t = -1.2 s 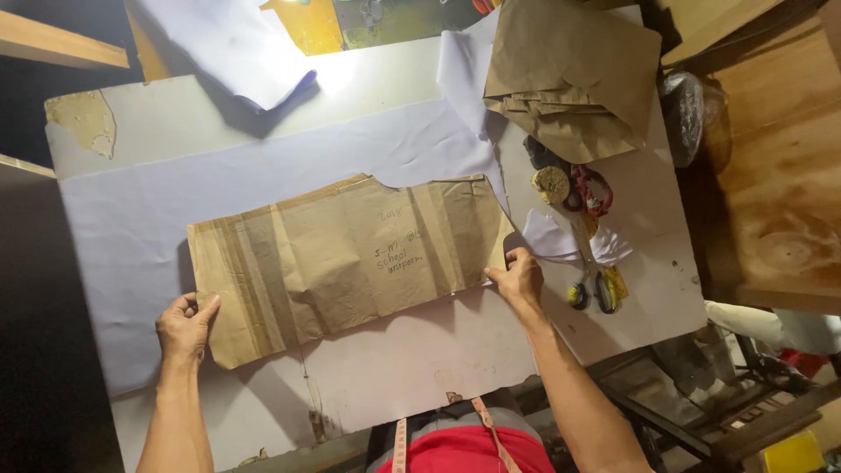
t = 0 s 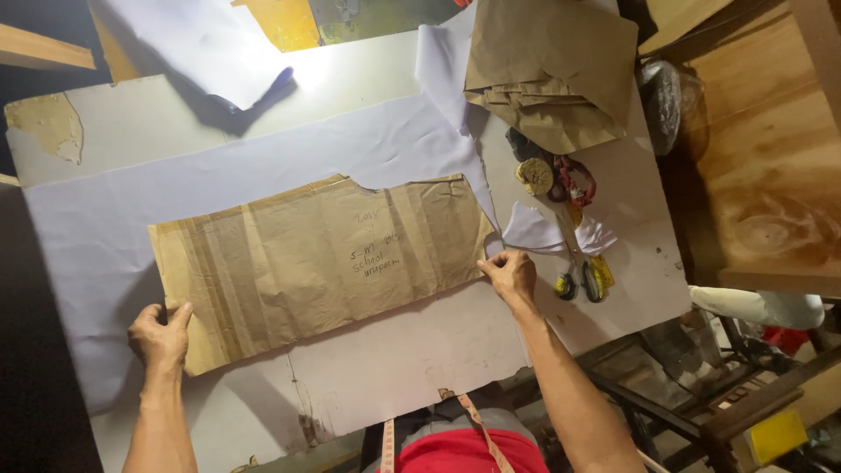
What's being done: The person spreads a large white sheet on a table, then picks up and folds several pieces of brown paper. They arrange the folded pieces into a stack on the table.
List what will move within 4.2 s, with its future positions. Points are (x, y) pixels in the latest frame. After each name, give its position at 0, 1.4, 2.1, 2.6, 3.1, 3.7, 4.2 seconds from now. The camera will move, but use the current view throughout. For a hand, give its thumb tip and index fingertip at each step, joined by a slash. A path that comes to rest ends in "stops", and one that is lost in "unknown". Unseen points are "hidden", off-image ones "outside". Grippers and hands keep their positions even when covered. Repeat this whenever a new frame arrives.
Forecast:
brown paper sewing pattern with handwriting: (323, 269) (324, 265) (323, 263) (323, 263) (327, 264) (331, 258) (336, 255)
left hand: (188, 302)/(178, 311) (190, 297)/(180, 309) (189, 296)/(180, 306) (189, 296)/(181, 309) (189, 297)/(180, 307) (183, 296)/(161, 300) (456, 253)/(461, 215)
right hand: (480, 263)/(486, 271) (482, 264)/(487, 266) (484, 262)/(491, 269) (484, 263)/(491, 268) (484, 263)/(497, 263) (484, 266)/(489, 229) (488, 265)/(488, 231)

